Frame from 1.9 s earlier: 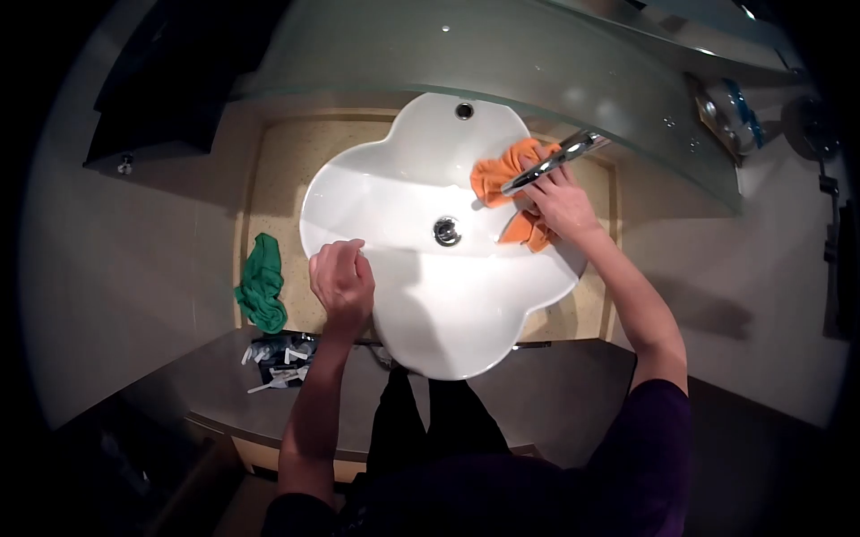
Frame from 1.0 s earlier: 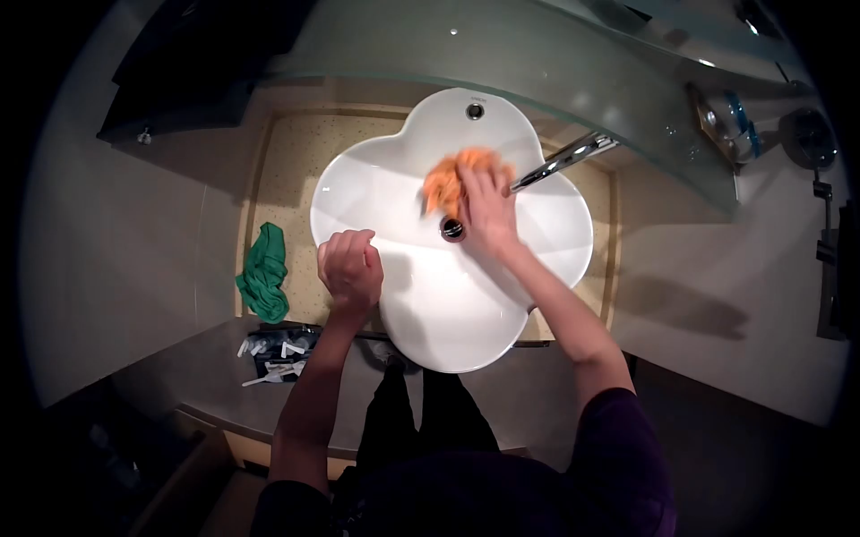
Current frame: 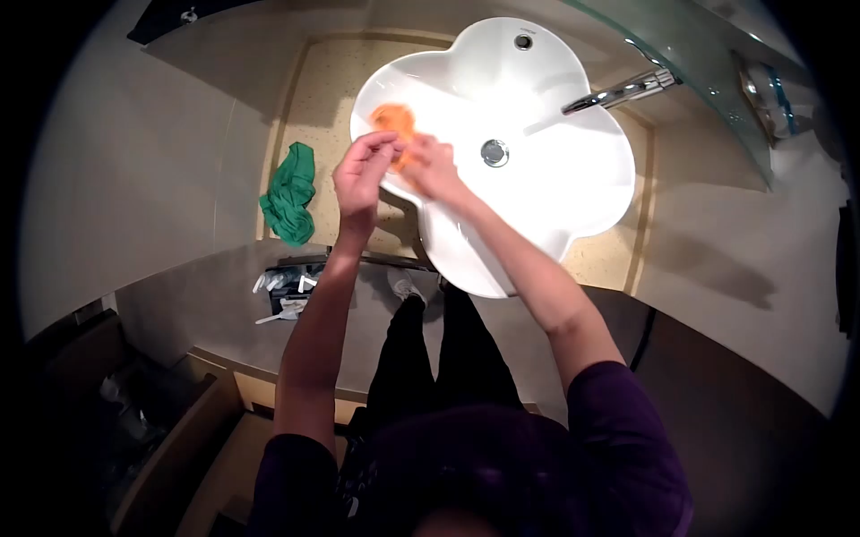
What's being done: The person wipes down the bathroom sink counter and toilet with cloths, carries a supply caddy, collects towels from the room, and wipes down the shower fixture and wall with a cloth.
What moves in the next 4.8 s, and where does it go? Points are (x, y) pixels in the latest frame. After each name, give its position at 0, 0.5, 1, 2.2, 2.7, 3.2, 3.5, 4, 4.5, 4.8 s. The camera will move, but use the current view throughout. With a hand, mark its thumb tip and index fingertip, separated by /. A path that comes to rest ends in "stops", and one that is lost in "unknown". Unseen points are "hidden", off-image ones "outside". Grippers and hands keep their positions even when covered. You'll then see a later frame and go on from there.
orange cloth: (395, 134) (605, 227) (513, 299) (333, 375) (365, 390) (337, 396) (273, 385) (210, 415) (189, 422) (198, 408)
green cloth: (290, 196) (290, 196) (290, 196) (322, 408) (298, 354) (276, 336) (230, 352) (192, 382) (173, 393) (183, 380)
frosted glass door with handle: hidden hidden hidden hidden hidden hidden (92, 243) (92, 243) (80, 237) (85, 275)
left hand: (388, 149)/(398, 138) (405, 157)/(414, 148) (323, 186)/(320, 173) (305, 417)/(309, 394) (290, 367)/(285, 339) (269, 345)/(267, 321) (190, 376)/(211, 340) (93, 305)/(85, 308) (97, 299)/(87, 296) (104, 327)/(93, 318)
right hand: (406, 167)/(404, 147) (607, 249)/(607, 240) (533, 282)/(526, 258) (325, 348)/(312, 355) (356, 372)/(351, 368) (324, 380)/(327, 374) (248, 369)/(253, 352) (198, 396)/(201, 392) (180, 408)/(182, 402) (186, 392)/(190, 383)

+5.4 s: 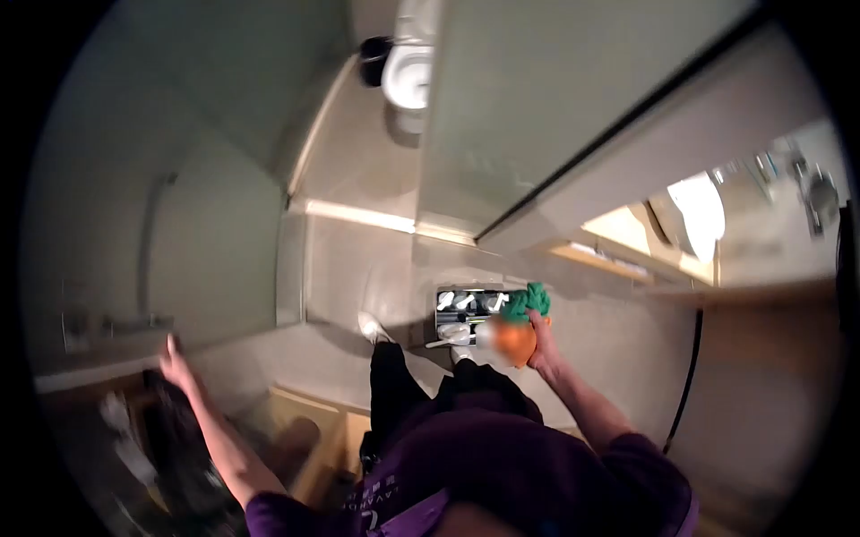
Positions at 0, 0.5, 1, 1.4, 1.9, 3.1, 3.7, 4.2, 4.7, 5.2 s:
orange cloth: (515, 341) (592, 302) (547, 334) (502, 370) (492, 375) (411, 311) (266, 173) (282, 114) (333, 51) (382, 15)
green cloth: (527, 302) (592, 266) (537, 291) (486, 333) (476, 340) (459, 321) (459, 321) (459, 321) hidden hidden
frosted glass door with handle: (161, 255) (152, 226) (147, 229) (151, 229) (151, 229) (150, 229) (147, 230) (147, 230) (147, 230) hidden
left hand: (168, 335)/(168, 333) (147, 329)/(146, 328) (147, 339)/(151, 341) (152, 342)/(157, 342) (153, 342)/(157, 346) (152, 338)/(154, 346) (271, 181)/(285, 173) (267, 111)/(283, 114) (318, 50)/(322, 53) (361, 14)/(381, 9)
right hand: (526, 308)/(504, 313) (594, 280)/(595, 281) (548, 306)/(548, 310) (496, 350)/(501, 353) (486, 357)/(492, 360) (398, 307)/(413, 297) (273, 170)/(283, 157) (306, 114)/(311, 119) (351, 52)/(360, 46) (390, 27)/(381, 26)

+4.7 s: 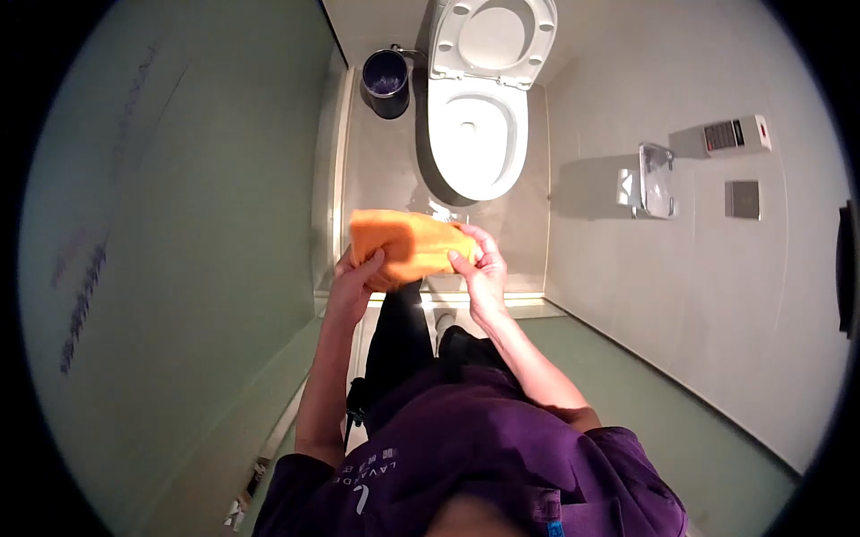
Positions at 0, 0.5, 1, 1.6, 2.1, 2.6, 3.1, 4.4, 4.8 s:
orange cloth: (408, 247) (482, 141) (557, 115) (589, 70) (593, 0) outside outside (475, 62) (511, 74)
white toilet lid: (494, 34) (494, 34) (494, 34) (492, 26) (490, 51) (498, 74) (486, 91) (482, 131) (484, 126)
white toilet seat: (493, 38) (493, 38) (493, 38) (489, 39) (485, 69) (479, 132) stops
left hand: (377, 251)/(378, 238) (468, 191)/(506, 170) (533, 59)/(532, 57) outside outside/(480, 4) (470, 18)/(469, 23) (481, 70)/(476, 69) (460, 170)/(447, 165) (461, 167)/(446, 165)
right hand: (450, 256)/(458, 230) (501, 168)/(478, 158) (586, 114)/(561, 106) (578, 59)/(587, 53) outside (483, 7)/outside (425, 9)/(418, 3) (463, 67)/(464, 68) (506, 81)/(512, 77)

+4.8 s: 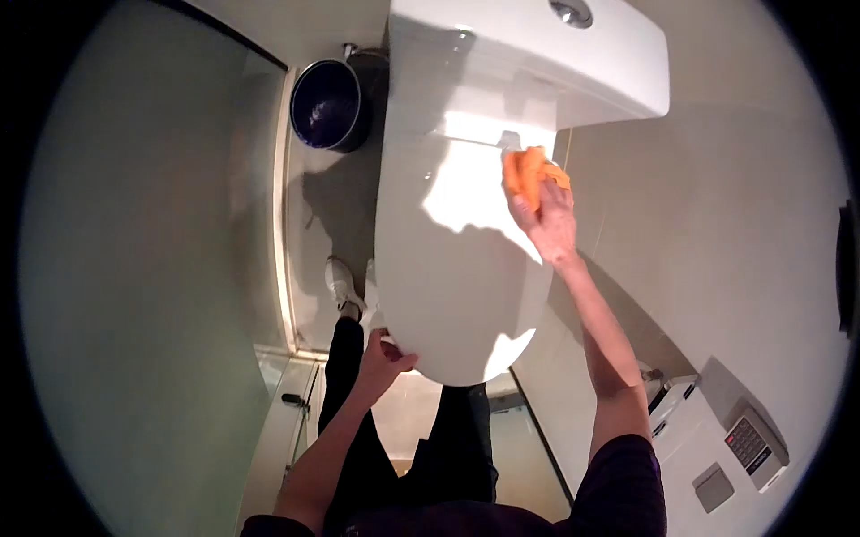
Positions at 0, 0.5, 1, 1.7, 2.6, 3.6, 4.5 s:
orange cloth: (532, 176) (376, 263) (580, 221) (526, 174) (524, 203) (657, 54) (407, 153)
white toilet lid: (464, 262) (467, 275) (477, 280) (536, 85) stops
left hand: (413, 355)/(395, 334) (372, 354)/(406, 351) (405, 362)/(423, 357) (390, 213)/(414, 210) (404, 309)/(406, 307) (391, 302)/(393, 297) (360, 313)/(362, 311)
right hand: (518, 198)/(533, 178) (394, 316)/(379, 295) (571, 252)/(574, 236) (492, 175)/(513, 161) (523, 240)/(511, 219) (666, 30)/(645, 7) (403, 180)/(405, 169)

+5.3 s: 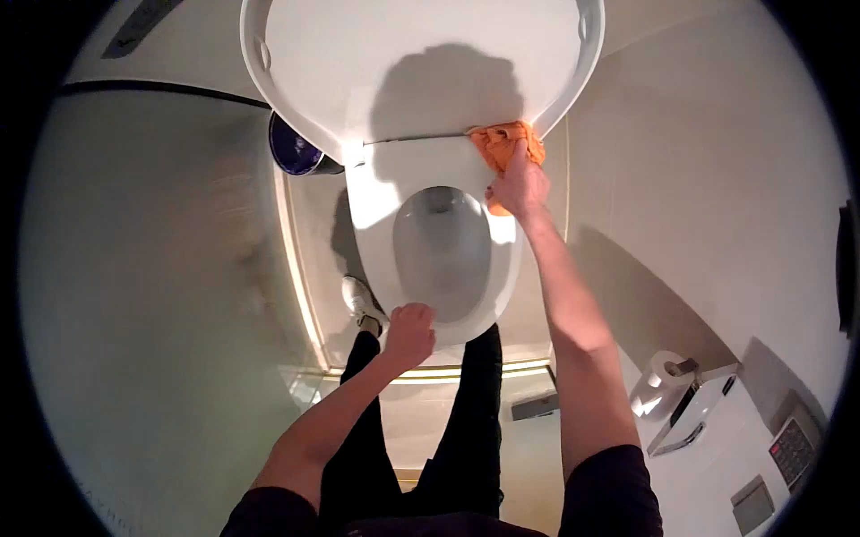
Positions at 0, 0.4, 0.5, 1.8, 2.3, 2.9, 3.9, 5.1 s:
orange cloth: (508, 152) (545, 219) (567, 269) (510, 146) (518, 163) (562, 294) (462, 167) hidden
white toilet lid: (423, 60) (423, 60) (423, 60) (423, 60) (423, 60) (423, 60) (455, 31) hidden
white toilet seat: (437, 242) (442, 261) (449, 280) (438, 252) (438, 250) (452, 279) (432, 54) hidden
left hand: (431, 332)/(431, 314) (433, 389)/(446, 355) (425, 416)/(445, 375) (424, 356)/(450, 339) (425, 353)/(446, 339) (418, 407)/(439, 378) outside unknown
right hand: (503, 179)/(516, 151) (553, 230)/(551, 211) (582, 260)/(572, 240) (509, 173)/(525, 137) (524, 177)/(521, 136) (570, 281)/(565, 263) (423, 179)/(441, 163) unknown

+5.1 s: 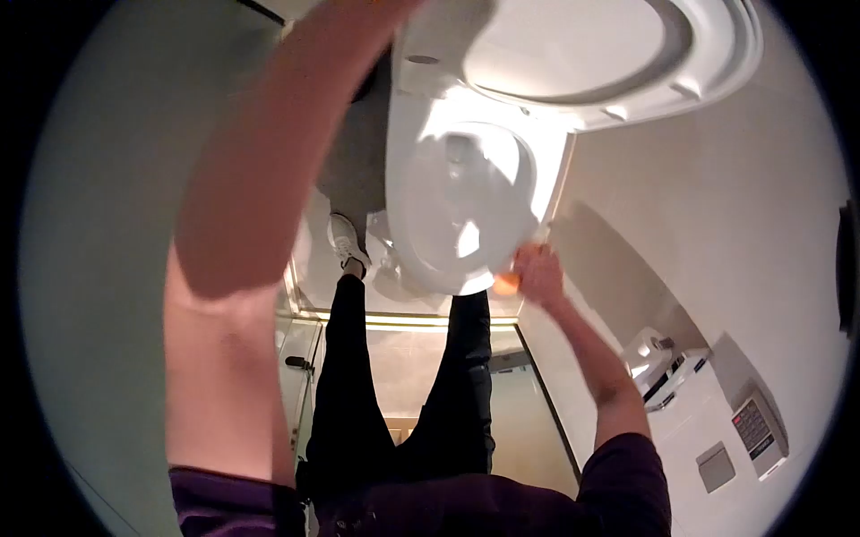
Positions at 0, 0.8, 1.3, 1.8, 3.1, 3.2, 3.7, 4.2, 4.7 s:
orange cloth: hidden hidden (419, 231) (453, 358) (302, 198) (321, 162) (380, 156) (384, 201) (389, 245)
white toilet lid: hidden hidden (638, 165) (485, 208) (475, 173) stops

